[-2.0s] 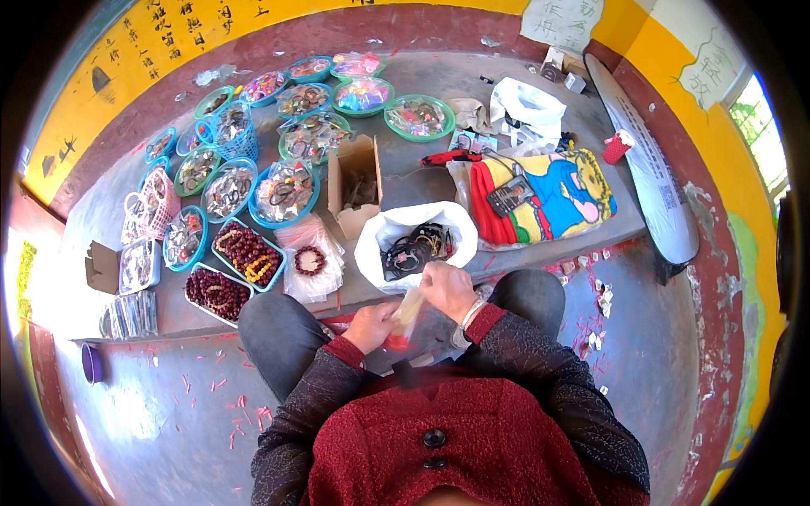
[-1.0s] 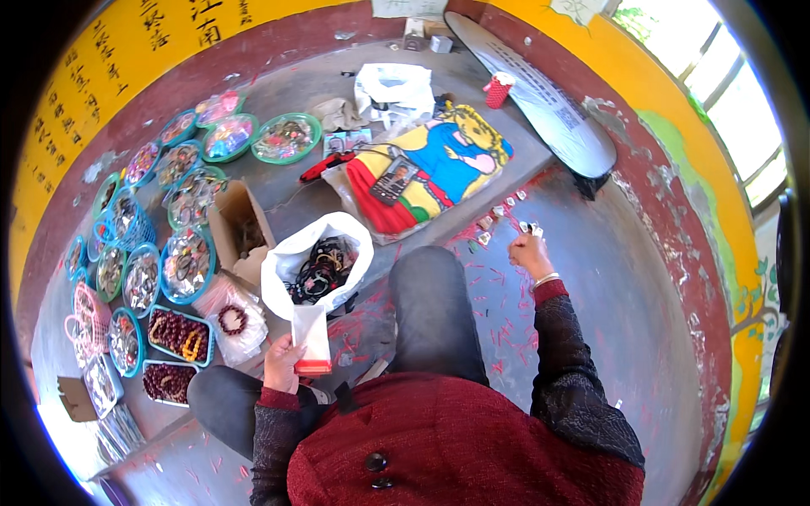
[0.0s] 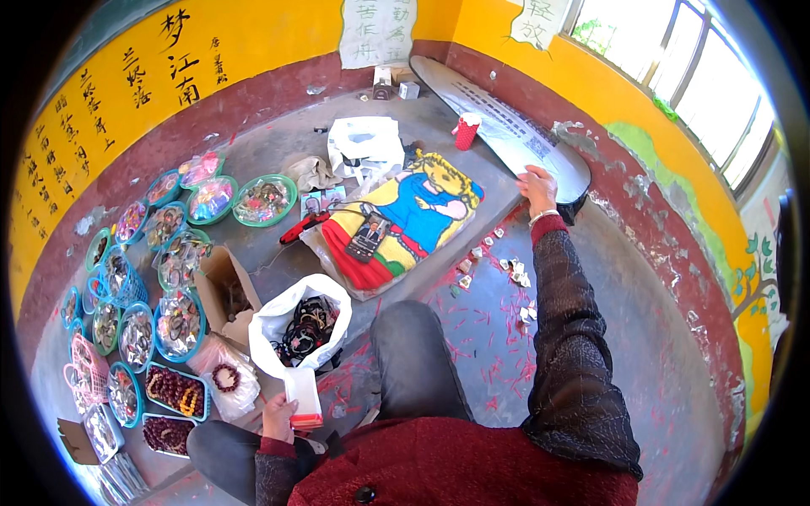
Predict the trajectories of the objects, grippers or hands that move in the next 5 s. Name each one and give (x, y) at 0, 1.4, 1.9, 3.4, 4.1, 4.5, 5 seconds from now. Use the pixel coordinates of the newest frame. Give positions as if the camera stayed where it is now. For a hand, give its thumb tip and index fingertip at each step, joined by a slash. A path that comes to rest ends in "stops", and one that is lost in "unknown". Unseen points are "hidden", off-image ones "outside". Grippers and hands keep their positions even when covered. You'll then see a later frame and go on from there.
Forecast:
stack of clear plastic bags with red strips: (302, 397) (279, 385) (290, 388) (248, 375) (244, 370) (236, 376) (236, 376)
left hand: (295, 404)/(297, 392) (277, 396)/(273, 380) (287, 395)/(285, 383) (240, 381)/(239, 379) (227, 375)/(219, 371) (292, 382)/(303, 381) (281, 384)/(287, 383)
right hand: (527, 173)/(524, 168) (270, 347)/(262, 336) (299, 374)/(296, 375) (309, 365)/(311, 370) (308, 364)/(307, 368) (308, 360)/(307, 365) (305, 383)/(308, 385)

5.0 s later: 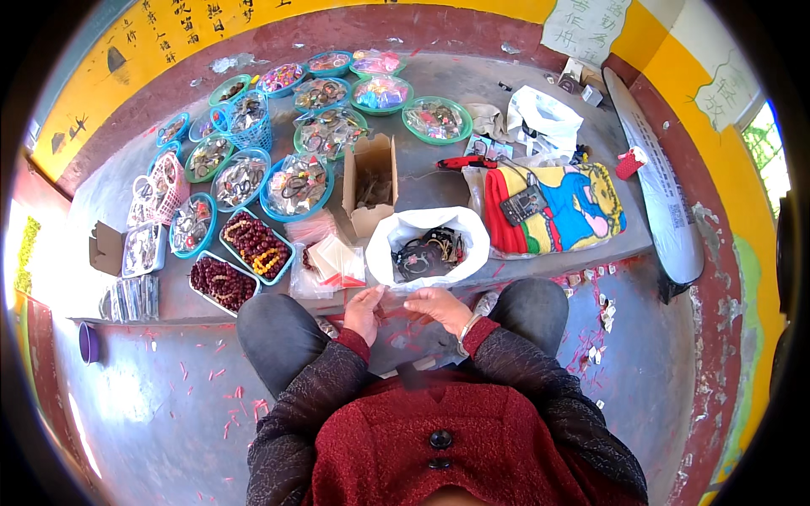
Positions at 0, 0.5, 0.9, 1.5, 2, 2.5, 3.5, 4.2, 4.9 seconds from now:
small clear plastic bag: (397, 301) (407, 283) (407, 297) (399, 299) (405, 301) (403, 299) (404, 310) (406, 316) (405, 320)
left hand: (380, 290)/(385, 292) (399, 301)/(405, 308) (406, 314)/(408, 303) (388, 295)/(392, 296) (391, 298)/(396, 295) (397, 302)/(403, 300) (402, 310)/(402, 308) (409, 322)/(413, 317) (413, 326)/(417, 307)
right hand: (408, 301)/(406, 304) (430, 270)/(429, 275) (417, 306)/(419, 300) (414, 301)/(409, 298) (415, 299)/(416, 300) (415, 302)/(416, 301) (413, 308)/(412, 301) (412, 315)/(413, 315) (410, 317)/(414, 325)

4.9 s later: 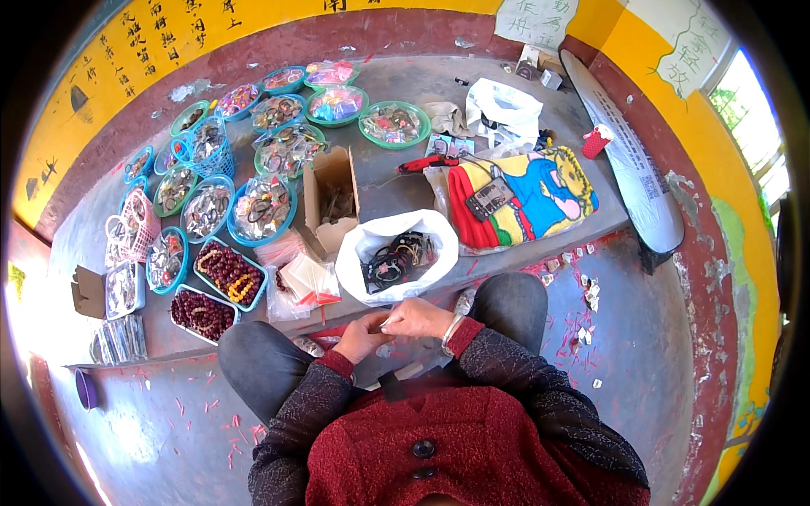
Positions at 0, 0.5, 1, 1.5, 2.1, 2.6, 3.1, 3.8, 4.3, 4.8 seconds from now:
pale hair tie with pink ornament: hidden hidden hidden hidden hidden (386, 265) (389, 268) (379, 317) (382, 307) (378, 311)
left hand: (392, 335)/(394, 316) (382, 329)/(385, 318) (374, 319)/(373, 311) (368, 315)/(369, 313) (374, 319)/(373, 319) (375, 317)/(376, 315) (365, 317)/(370, 314) (372, 318)/(371, 313) stops
right hand: (386, 327)/(393, 334) (391, 323)/(392, 320) (391, 330)/(389, 327) (386, 329)/(385, 326) (395, 270)/(394, 265) (385, 260)/(392, 263) (397, 258)/(394, 257) (382, 310)/(380, 311) (382, 299)/(389, 295) (384, 306)/(386, 304)

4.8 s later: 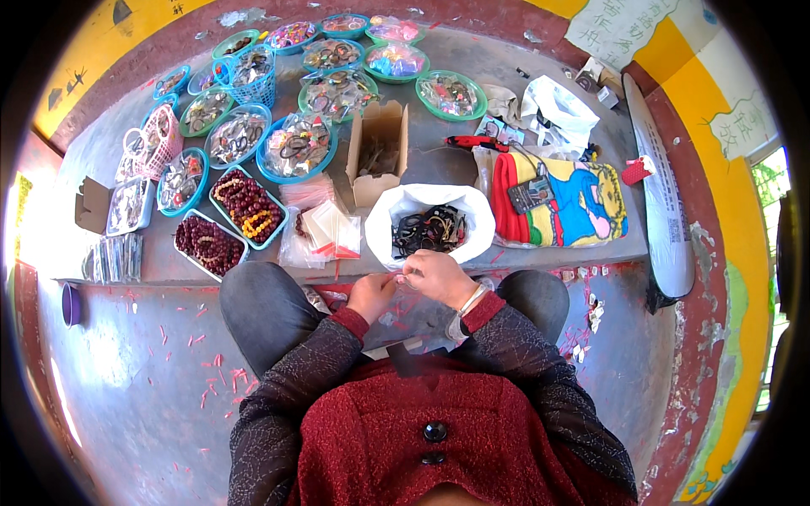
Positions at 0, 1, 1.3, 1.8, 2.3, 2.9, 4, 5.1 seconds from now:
small clear plastic bag: (399, 285) (400, 282) (401, 281) (405, 281) (402, 283) (403, 286) (400, 267) (402, 277)
left hand: (395, 282)/(391, 282) (399, 287)/(402, 286) (392, 278)/(401, 277) (400, 286)/(409, 289) (398, 286)/(407, 291) (399, 284)/(411, 286) (402, 280)/(405, 268) (408, 296)/(410, 285)
right hand: (409, 275)/(411, 273) (405, 288)/(401, 278) (414, 277)/(412, 260) (423, 277)/(422, 274) (410, 282)/(407, 277) (419, 291)/(411, 291) (412, 259)/(410, 263) (412, 271)/(416, 267)

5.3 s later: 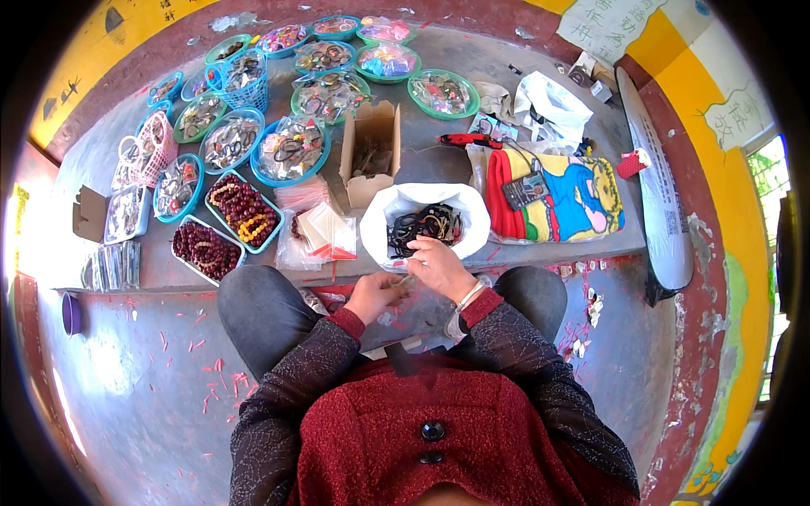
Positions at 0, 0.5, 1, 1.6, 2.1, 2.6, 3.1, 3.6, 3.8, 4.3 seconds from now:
small clear plastic bag: (399, 277) (394, 266) (373, 258) (378, 258) (384, 254) (392, 249) (394, 259) (406, 285) (404, 285) (395, 283)
pale hair tie with pink ornament: (401, 283) (395, 271) (384, 269) (385, 267) (390, 261) (396, 257) (399, 266) (408, 291) (406, 290) (395, 289)
left hand: (403, 291)/(405, 285) (390, 277)/(392, 276) (374, 262)/(372, 261) (375, 261)/(374, 263) (381, 265)/(384, 264) (379, 263)/(386, 261) (385, 277)/(391, 273) (394, 289)/(401, 285) (392, 284)/(401, 278) (381, 278)/(391, 273)
right hand: (407, 268)/(412, 266) (408, 263)/(417, 264) (395, 279)/(405, 285) (396, 271)/(397, 268) (398, 267)/(399, 267) (407, 262)/(404, 261) (408, 275)/(406, 275) (411, 269)/(404, 266) stops

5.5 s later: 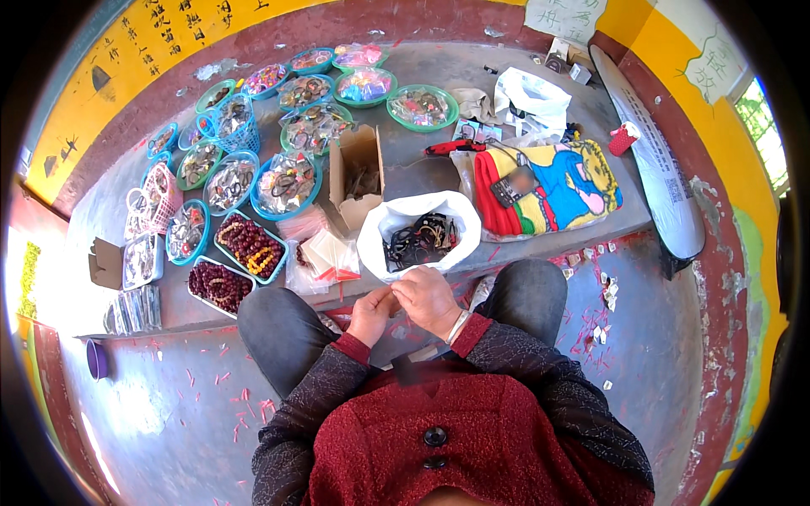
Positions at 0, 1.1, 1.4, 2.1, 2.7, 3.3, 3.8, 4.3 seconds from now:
left hand: (390, 295)/(396, 290) (396, 305)/(401, 295) (395, 301)/(399, 293) (375, 292)/(386, 287) (377, 294)/(388, 291) (374, 289)/(384, 285) (388, 295)/(393, 289) (383, 294)/(392, 288)
right hand: (398, 292)/(400, 289) (403, 299)/(407, 297) (405, 291)/(409, 291) (552, 227)/(549, 225) (604, 308)/(604, 311) (403, 291)/(399, 283) (408, 290)/(408, 290) (412, 293)/(402, 289)

